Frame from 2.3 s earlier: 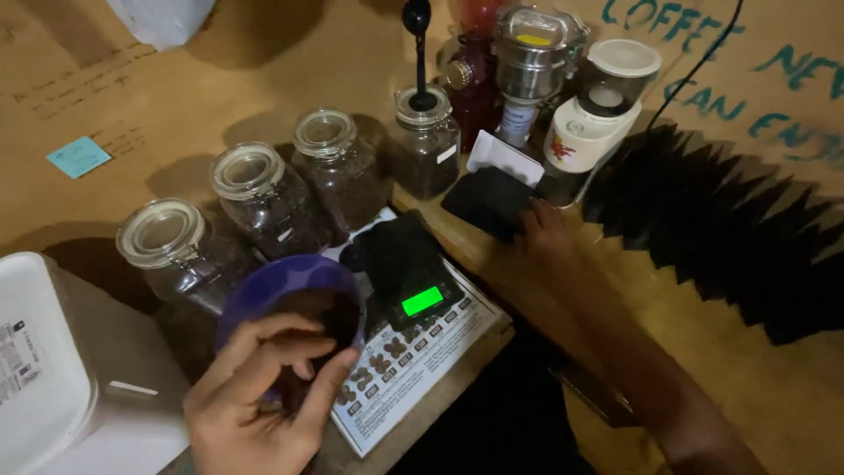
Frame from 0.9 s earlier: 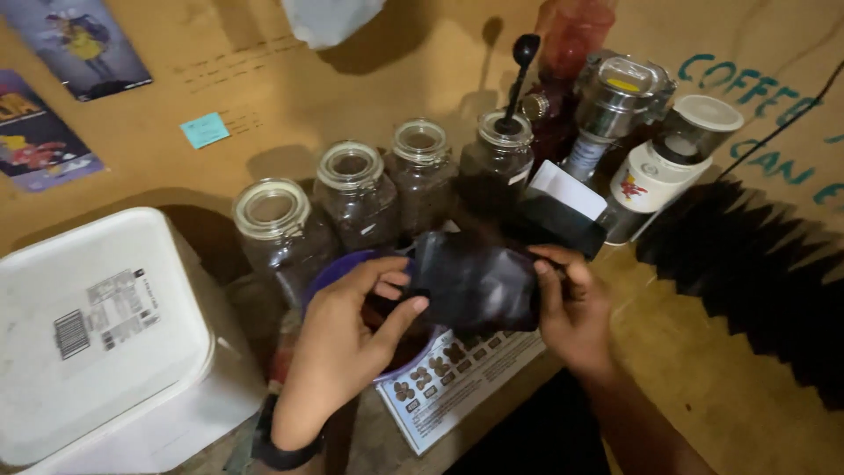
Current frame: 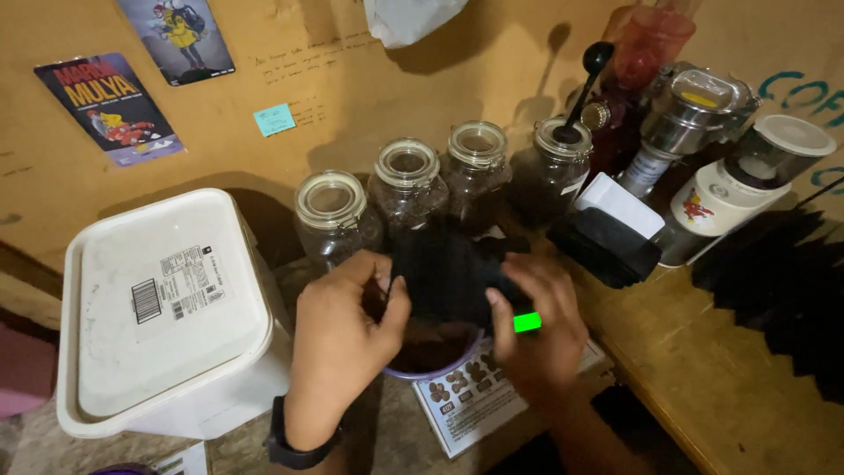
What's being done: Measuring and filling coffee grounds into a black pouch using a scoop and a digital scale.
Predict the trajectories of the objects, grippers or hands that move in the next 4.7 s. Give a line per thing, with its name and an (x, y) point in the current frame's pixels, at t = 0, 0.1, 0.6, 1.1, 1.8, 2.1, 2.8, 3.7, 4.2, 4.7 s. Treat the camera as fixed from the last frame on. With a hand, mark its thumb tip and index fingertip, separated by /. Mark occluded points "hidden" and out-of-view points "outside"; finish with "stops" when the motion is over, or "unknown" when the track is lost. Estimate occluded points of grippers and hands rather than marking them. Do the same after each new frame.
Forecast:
black foil-lined pouch: (448, 274) (448, 274) (445, 254) (437, 258) (424, 248) (434, 259) (451, 257) (420, 245) (423, 233) (424, 238)
left hand: (397, 285)/(385, 296) (405, 285)/(393, 299) (433, 290)/(431, 292) (459, 307)/(459, 295) (434, 299)/(446, 305) (437, 302)/(432, 318) (436, 282)/(413, 323) (434, 290)/(415, 305) (419, 247)/(405, 229) (440, 269)/(405, 221)
right hand: (495, 288)/(505, 269) (482, 299)/(480, 284) (448, 322)/(444, 288) (459, 328)/(459, 302) (444, 317)/(443, 294) (447, 310)/(458, 319) (447, 305)/(452, 322) (450, 302)/(468, 311) (450, 282)/(455, 294) (458, 286)/(453, 284)

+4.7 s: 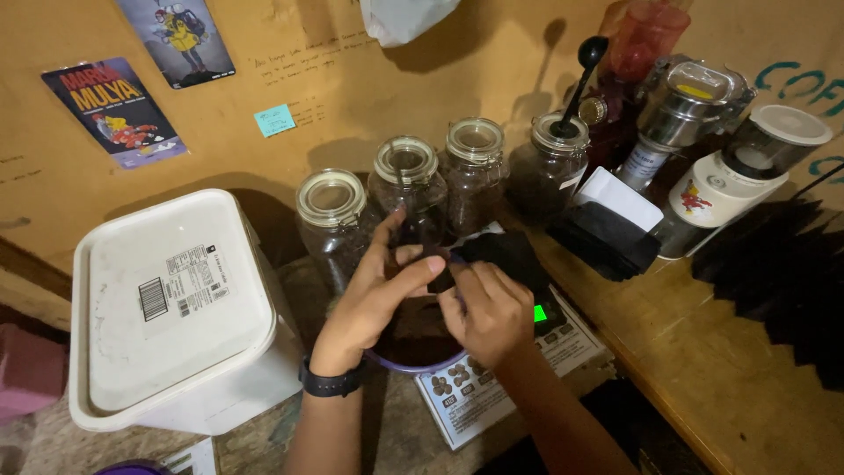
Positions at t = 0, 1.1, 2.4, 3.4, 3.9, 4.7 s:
black foil-lined pouch: (422, 231) (408, 205) (409, 241) (405, 246) (399, 254) (382, 257)
left hand: (438, 260)/(404, 215) (460, 255)/(373, 197) (355, 214)/(349, 208) (339, 225)/(343, 230) (332, 240)/(338, 244) (304, 248)/(315, 250)
right hand: (456, 277)/(451, 275) (441, 286)/(454, 317) (449, 285)/(445, 267) (449, 284)/(443, 283) (447, 284)/(454, 303) (428, 299)/(417, 290)

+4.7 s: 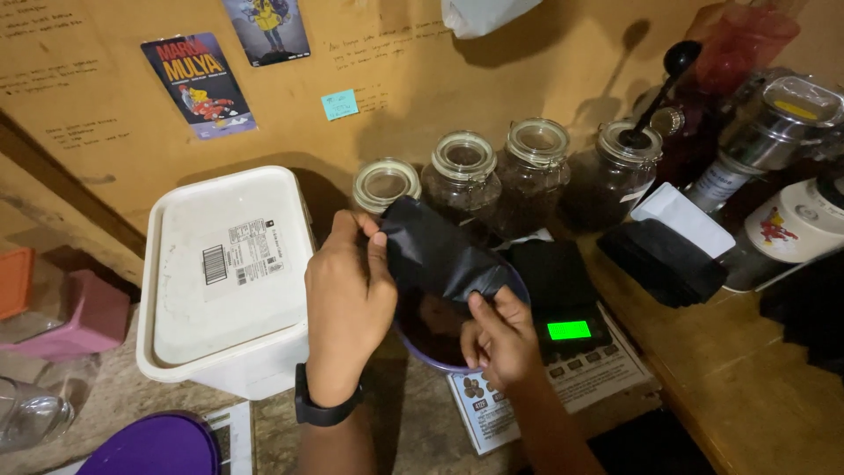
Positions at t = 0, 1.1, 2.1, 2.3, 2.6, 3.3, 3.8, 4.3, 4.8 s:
black foil-lined pouch: (438, 252) (449, 253) (452, 257) (440, 258) (440, 264) (447, 242) (460, 236) (459, 229) (446, 204)
left hand: (368, 235)/(378, 239) (386, 226)/(393, 231) (406, 216)/(379, 223) (432, 217)/(367, 194) (465, 224)/(373, 177) (510, 285)/(401, 184) (519, 291)/(426, 181) (513, 292)/(424, 175) (478, 268)/(410, 165)
right hand: (475, 300)/(465, 290) (499, 298)/(490, 281) (491, 300)/(477, 284) (487, 308)/(469, 292) (482, 311)/(465, 290) (471, 308)/(458, 356) (472, 313)/(459, 355) (461, 320)/(462, 337) (485, 313)/(467, 292)

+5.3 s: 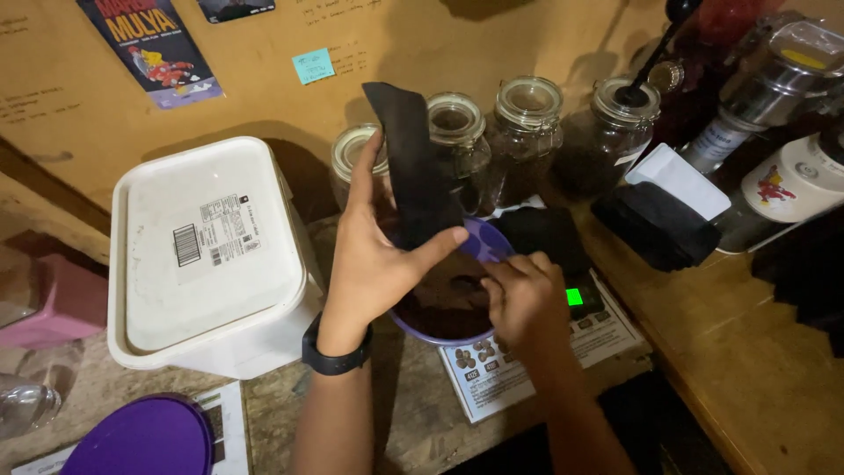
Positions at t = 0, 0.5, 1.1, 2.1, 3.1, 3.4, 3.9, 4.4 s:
black foil-lined pouch: (417, 168) (411, 180) (391, 182) (407, 164) stops
small black scoop: (475, 284) (485, 283) (485, 287) (468, 263) (456, 267) (462, 276) (450, 276) (451, 263)
left hand: (462, 229)/(379, 129) (397, 169)/(420, 165) (356, 165)/(411, 169) (456, 221)/(389, 138) (459, 222)/(389, 137) stops
right hand: (492, 282)/(482, 263) (494, 294)/(500, 281) (489, 304)/(493, 284) (469, 263)/(464, 256) (461, 274)/(452, 274) (482, 274)/(465, 272) (457, 278)/(446, 281) (463, 266)/(441, 270)

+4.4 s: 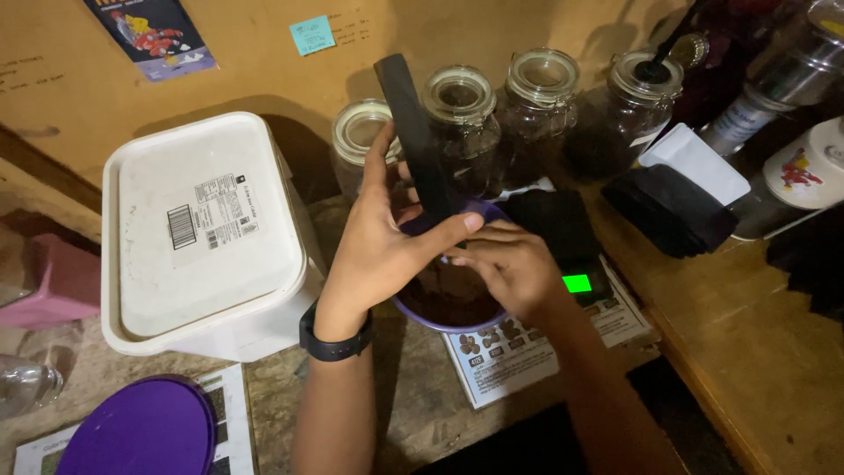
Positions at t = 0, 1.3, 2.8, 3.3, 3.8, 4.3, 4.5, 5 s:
black foil-lined pouch: (417, 142) (425, 146) (420, 144) (402, 137) (370, 138) (348, 139) (356, 148) (351, 154)
small black scoop: (456, 253) (471, 272) (448, 276) (500, 277) (487, 293) (502, 283) (505, 274) (518, 248)
left hand: (472, 216)/(398, 119) (479, 218)/(403, 121) (472, 219)/(395, 120) (453, 189)/(373, 110) (413, 168)/(344, 111) (363, 142)/(340, 123) (359, 145)/(344, 150) (358, 145)/(361, 149)
right hand: (470, 257)/(446, 260) (490, 279)/(475, 282) (458, 290)/(444, 292) (522, 279)/(508, 277) (499, 293)/(493, 288) (512, 280)/(503, 278) (524, 270)/(512, 266) (588, 241)/(576, 235)

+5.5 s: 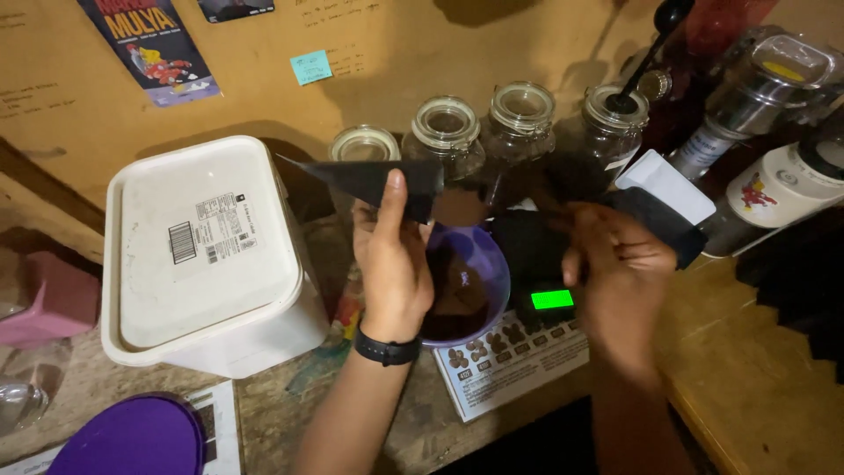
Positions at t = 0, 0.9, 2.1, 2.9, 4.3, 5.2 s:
black foil-lined pouch: (373, 183) (403, 195) (359, 186) (357, 185) (401, 202) (359, 188)
small black scoop: (512, 212) (484, 224) (467, 303) (491, 277) (478, 230) (466, 301)
left hand: (396, 162)/(381, 172) (394, 179)/(408, 184) (344, 172)/(366, 170) (352, 168)/(369, 169) (408, 185)/(413, 193) (348, 167)/(374, 168)
right hand: (581, 209)/(567, 203) (542, 254)/(527, 253) (480, 303)/(469, 299) (521, 272)/(514, 262) (520, 247)/(502, 249) (476, 308)/(469, 307)

